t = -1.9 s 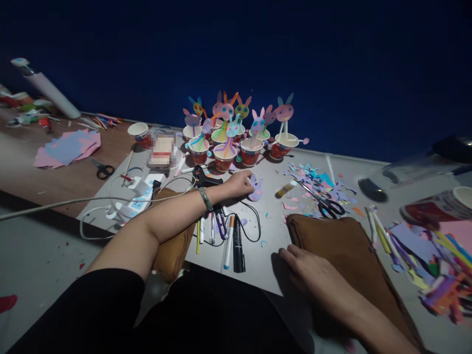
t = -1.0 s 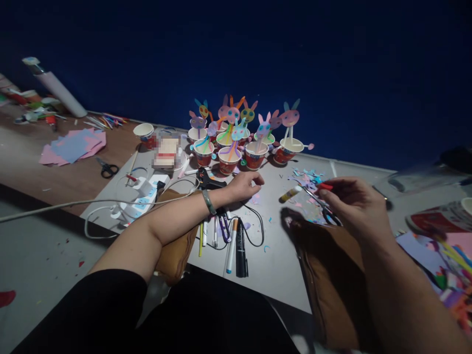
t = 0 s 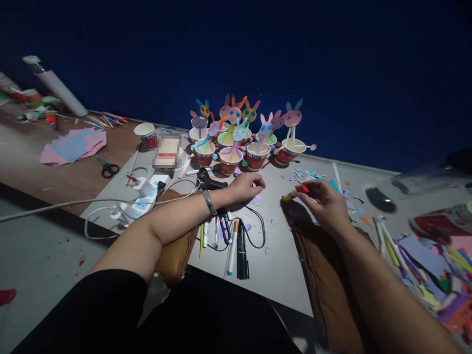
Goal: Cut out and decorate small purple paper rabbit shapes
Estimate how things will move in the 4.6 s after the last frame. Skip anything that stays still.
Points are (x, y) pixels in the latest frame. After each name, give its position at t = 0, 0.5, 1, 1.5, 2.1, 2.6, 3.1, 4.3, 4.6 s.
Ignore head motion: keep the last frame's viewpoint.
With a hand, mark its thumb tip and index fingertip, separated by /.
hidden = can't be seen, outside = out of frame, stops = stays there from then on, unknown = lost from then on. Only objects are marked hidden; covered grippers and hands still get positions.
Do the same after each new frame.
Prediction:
yellow glue stick: (291, 196) (276, 197) (278, 198) (269, 199) hidden hidden hidden (224, 196) (224, 196)
red glue stick cap: (302, 189) (294, 192) (294, 189) (282, 193) hidden hidden hidden (230, 191) (230, 191)
clear pen with black grip: (216, 233) (216, 233) (216, 233) (216, 233) (216, 233) (216, 233) (212, 230) (298, 215) (356, 214)
left hand: (260, 188)/(264, 188) (277, 208)/(275, 202) (284, 206)/(271, 207) (270, 205)/(273, 196) (243, 194)/(243, 191) (242, 192)/(241, 193) (241, 191)/(241, 193) (279, 224)/(266, 222) (257, 224)/(246, 224)
right hand: (296, 192)/(303, 185) (287, 196)/(296, 187) (295, 190)/(296, 186) (284, 202)/(284, 190) (374, 237)/(373, 242) (249, 245)/(247, 245) (216, 227)/(216, 229) (295, 210)/(292, 212) (348, 207)/(334, 211)

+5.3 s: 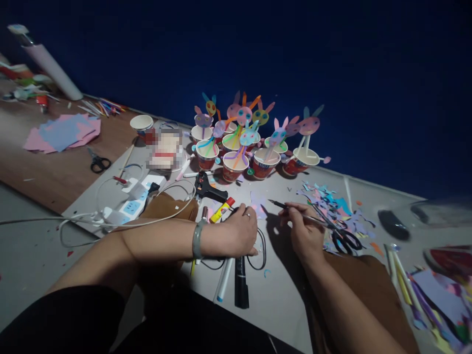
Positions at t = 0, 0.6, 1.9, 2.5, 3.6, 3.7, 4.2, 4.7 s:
clear pen with black grip: (299, 212) (298, 221) (286, 223) (288, 223) (288, 223) (288, 223) (289, 223) (298, 225)
right hand: (288, 205)/(287, 204) (278, 213)/(280, 213) (271, 215)/(272, 216) (273, 215)/(273, 215) (274, 214)/(275, 217) (274, 214)/(274, 217) (275, 215)/(276, 218) (282, 216)/(284, 219)

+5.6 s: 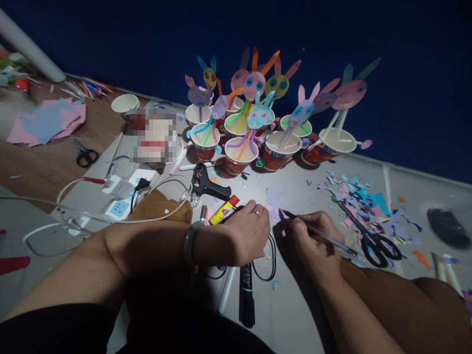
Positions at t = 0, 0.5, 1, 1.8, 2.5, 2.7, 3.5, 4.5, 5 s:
clear pen with black grip: (317, 232) (319, 232) (321, 233) (318, 231) (325, 235) (325, 233) (311, 236) (304, 235) (301, 235)
right hand: (296, 219)/(298, 222) (298, 219)/(300, 223) (299, 219)/(301, 223) (298, 219)/(301, 222) (301, 217)/(305, 217) (301, 217)/(304, 220) (289, 220)/(293, 223) (282, 220)/(283, 221) (280, 220)/(281, 221)

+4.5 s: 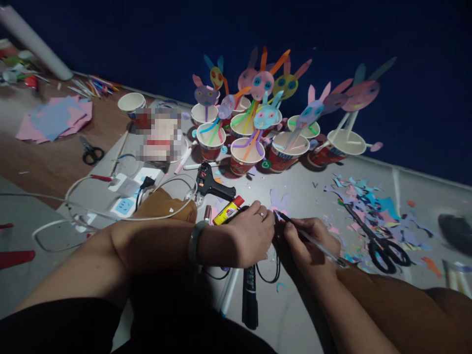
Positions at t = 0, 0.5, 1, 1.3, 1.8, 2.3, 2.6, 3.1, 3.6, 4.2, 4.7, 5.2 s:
right hand: (287, 222)/(288, 223) (286, 222)/(286, 223) (286, 223)/(286, 223) (285, 223)/(286, 223) (285, 222)/(285, 222) (286, 222)/(288, 225) (288, 222)/(289, 226) (297, 224)/(300, 228) (295, 224)/(297, 227) (298, 224)/(301, 230) (290, 224)/(292, 225) (288, 223)/(288, 224)

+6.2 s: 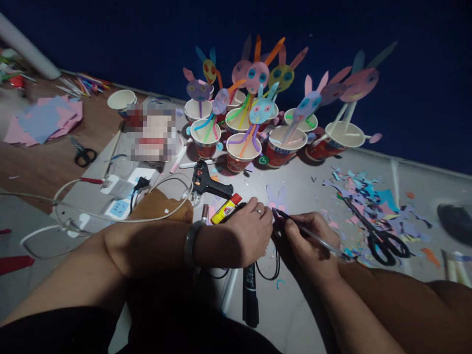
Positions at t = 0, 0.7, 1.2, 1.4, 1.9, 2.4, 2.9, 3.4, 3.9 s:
clear pen with black grip: (310, 234) (325, 234) (323, 233) (323, 233) (329, 234) (311, 233) stops
right hand: (288, 219)/(289, 221) (304, 220)/(308, 225) (301, 219)/(302, 224) (299, 219)/(302, 224) (304, 219)/(307, 222) (287, 218)/(288, 219) stops

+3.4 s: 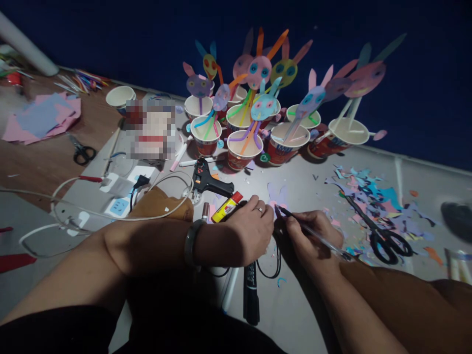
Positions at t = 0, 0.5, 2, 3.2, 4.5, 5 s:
clear pen with black grip: (312, 232) (311, 232) (325, 233) stops
right hand: (289, 217)/(290, 219) (289, 218)/(289, 219) (302, 217)/(304, 220) stops

